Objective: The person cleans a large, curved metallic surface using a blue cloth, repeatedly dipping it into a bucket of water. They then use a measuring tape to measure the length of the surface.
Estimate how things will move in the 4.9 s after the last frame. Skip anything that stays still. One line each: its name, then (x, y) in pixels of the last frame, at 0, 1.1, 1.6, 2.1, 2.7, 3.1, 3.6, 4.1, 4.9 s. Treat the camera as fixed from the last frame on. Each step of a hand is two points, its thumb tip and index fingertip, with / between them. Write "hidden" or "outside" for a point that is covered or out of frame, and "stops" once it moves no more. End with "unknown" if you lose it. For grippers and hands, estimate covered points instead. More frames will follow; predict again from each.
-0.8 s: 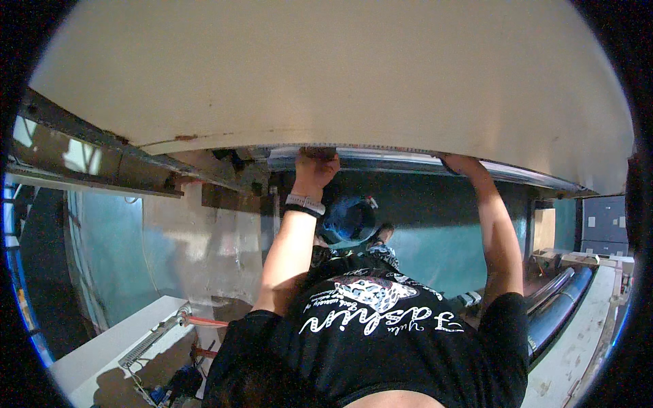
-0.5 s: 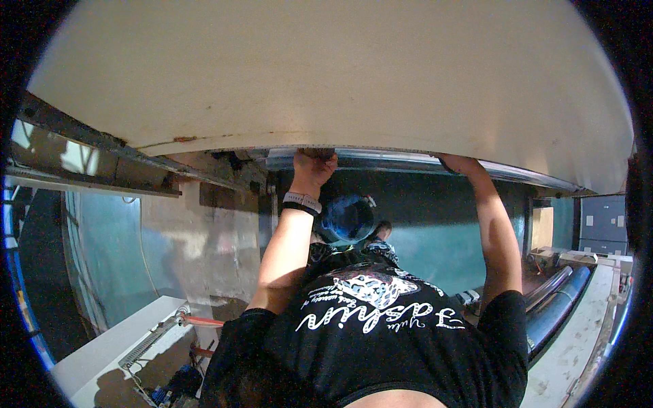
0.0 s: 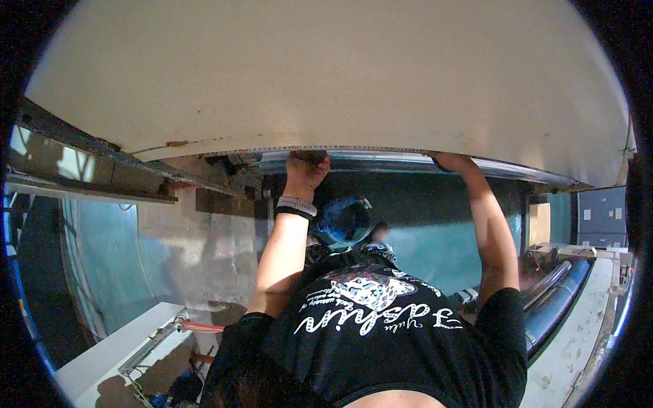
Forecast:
measuring tape: (367, 149) (359, 148) (343, 147) (346, 146) (349, 151) (351, 148) (342, 178) hidden hidden
blue cloth: (348, 216) (348, 216) (348, 216) (348, 216) (348, 216) (348, 216) (348, 216) (348, 216) (325, 222)
left hand: (296, 146)/(314, 144) (292, 146)/(308, 144) (298, 148)/(307, 150) (298, 148)/(311, 143) (299, 148)/(313, 142) (300, 150)/(317, 144) (303, 198)/(320, 196) (328, 257)/(337, 250) (340, 254)/(345, 256)
right hand: (424, 151)/(426, 137) (422, 148)/(426, 135) (425, 151)/(425, 141) (427, 154)/(428, 144) (427, 150)/(431, 146) (430, 153)/(432, 146) (427, 197)/(426, 196) (396, 225)/(391, 216) (339, 212)/(336, 197)

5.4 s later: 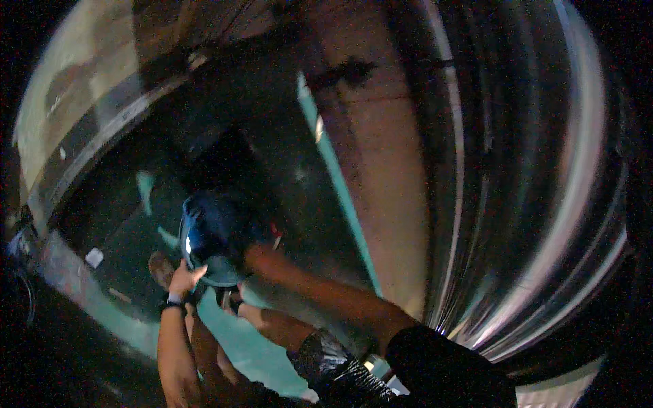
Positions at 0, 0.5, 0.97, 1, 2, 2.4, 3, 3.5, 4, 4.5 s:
blue cloth: (222, 224) (223, 256) (223, 256) (223, 256) (223, 256) (214, 289) hidden hidden hidden (386, 406)
round blue bucket: (220, 245) (220, 245) (220, 245) (220, 245) (226, 258) (212, 280) outside outside outside (387, 402)
spray bottle with red top: (276, 237) (268, 252) (288, 250) (285, 248) (291, 271) (323, 323) outside outside outside outside
left hand: (206, 272)/(187, 261) (171, 302)/(162, 299) (188, 290)/(182, 282) (189, 282)/(183, 274) (230, 298)/(223, 291) (236, 304)/(227, 296) (305, 388)/(296, 387) (364, 392)/(357, 392) (364, 394)/(359, 393) (394, 402)/(392, 401)
right hand: (253, 262)/(251, 256) (259, 252)/(260, 250) (286, 238)/(279, 241) (283, 234)/(276, 237) (299, 277)/(296, 274) (334, 324)/(328, 321) (331, 405)/(318, 405) outside outside outside

